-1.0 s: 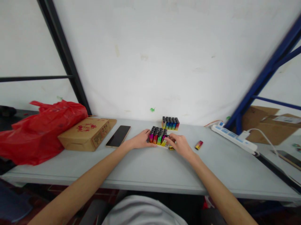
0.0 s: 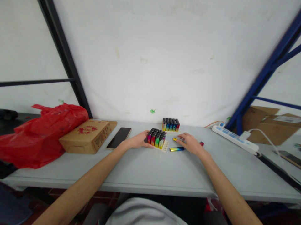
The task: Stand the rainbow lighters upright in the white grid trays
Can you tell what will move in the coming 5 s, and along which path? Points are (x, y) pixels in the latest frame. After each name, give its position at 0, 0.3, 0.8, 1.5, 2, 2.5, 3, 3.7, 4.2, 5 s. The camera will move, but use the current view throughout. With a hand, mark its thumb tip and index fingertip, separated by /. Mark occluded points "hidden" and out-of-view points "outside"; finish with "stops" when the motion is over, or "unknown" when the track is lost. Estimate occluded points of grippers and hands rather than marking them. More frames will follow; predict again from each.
green-yellow gradient lighter: (178, 141) (180, 138) (180, 136) (183, 135) (175, 135) (169, 138) stops
blue-yellow gradient lighter: (177, 149) (177, 149) (177, 149) (177, 149) (177, 149) (177, 149) (177, 148) (182, 135) (184, 136) (174, 141)
right hand: (177, 140)/(178, 138) (181, 140)/(182, 139) (179, 131)/(177, 134) (177, 133)/(183, 141) (173, 134)/(174, 140) (167, 136)/(170, 141) (177, 150)/(176, 148) (180, 130)/(178, 134) (176, 133)/(181, 141) (171, 138)/(176, 145)

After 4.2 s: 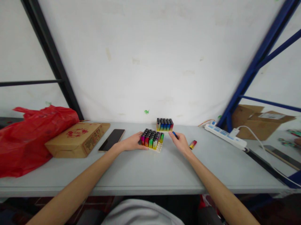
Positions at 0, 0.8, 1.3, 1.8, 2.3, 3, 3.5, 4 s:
blue-yellow gradient lighter: (175, 135) (166, 140) (162, 138) stops
red-yellow gradient lighter: (193, 144) (193, 144) (193, 144) (193, 144) (193, 143) (176, 133) (173, 137) (166, 144)
right hand: (169, 133)/(175, 141) (164, 138)/(170, 144) (162, 139)/(166, 143) (160, 142)/(164, 144) (189, 140)/(194, 140) (172, 129)/(174, 137) (168, 133)/(173, 141) (164, 139)/(170, 144)

